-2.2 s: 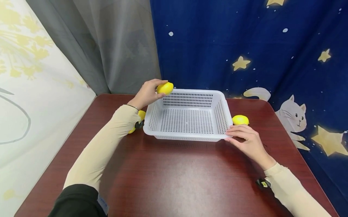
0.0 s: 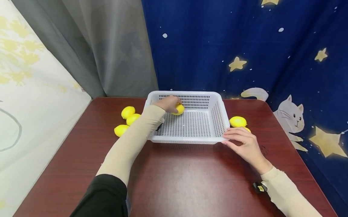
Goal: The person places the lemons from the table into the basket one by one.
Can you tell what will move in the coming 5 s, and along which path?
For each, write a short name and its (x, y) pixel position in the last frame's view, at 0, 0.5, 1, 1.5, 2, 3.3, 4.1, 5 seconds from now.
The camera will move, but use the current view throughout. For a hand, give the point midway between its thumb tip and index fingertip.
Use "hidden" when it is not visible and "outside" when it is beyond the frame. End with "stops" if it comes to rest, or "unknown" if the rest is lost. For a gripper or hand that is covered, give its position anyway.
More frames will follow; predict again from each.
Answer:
left hand: (177, 109) (176, 111) (175, 110) (176, 107) (175, 92) (123, 102) (119, 128) (120, 131)

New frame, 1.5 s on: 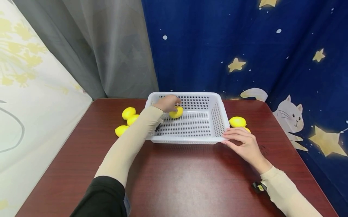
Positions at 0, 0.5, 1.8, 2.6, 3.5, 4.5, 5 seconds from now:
yellow lemon: (123, 131) (123, 131) (123, 131) (123, 131) (124, 132) (123, 120) (133, 110)
left hand: (176, 107) (175, 93) (124, 103) (120, 129) (121, 132) (120, 120) (130, 111)

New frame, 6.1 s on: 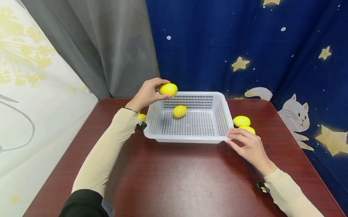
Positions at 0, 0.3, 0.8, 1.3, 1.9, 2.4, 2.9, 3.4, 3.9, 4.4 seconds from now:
yellow lemon: (168, 90) (176, 86) (187, 87) (192, 95) (193, 105) (195, 109) (194, 112) stops
left hand: (167, 90) (175, 87) (186, 87) (191, 95) (193, 105) (195, 109) (193, 112) (193, 110) (191, 100) (175, 85)

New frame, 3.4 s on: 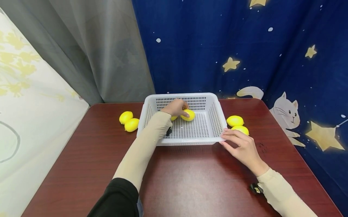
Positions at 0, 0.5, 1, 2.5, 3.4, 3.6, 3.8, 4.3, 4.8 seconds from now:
yellow lemon: (132, 125) (132, 125) (132, 125) (132, 125) (132, 124) (132, 125) (131, 125) (127, 116) (130, 101)
left hand: (186, 112) (184, 102) (166, 88) (131, 118) (132, 123) (132, 123) (131, 123) (126, 114) (130, 99)

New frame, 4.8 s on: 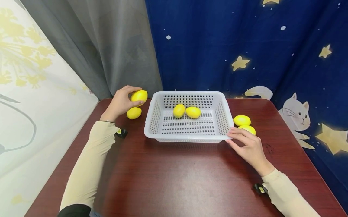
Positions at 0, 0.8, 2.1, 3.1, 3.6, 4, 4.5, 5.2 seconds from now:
yellow lemon: (139, 96) (163, 78) (195, 86) (198, 97) (197, 97) (195, 98) (194, 116) (194, 116)
left hand: (138, 95) (163, 77) (196, 87) (199, 99) (198, 100) stops

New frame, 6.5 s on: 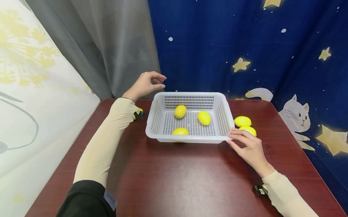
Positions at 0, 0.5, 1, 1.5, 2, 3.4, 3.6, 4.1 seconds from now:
yellow lemon: (136, 113) (136, 113) (136, 113) (136, 113) (137, 113) (137, 106) (138, 104) (143, 96)
left hand: (162, 83) (144, 86) (133, 95) (133, 106) (135, 111) (136, 104) (137, 102) (142, 93)

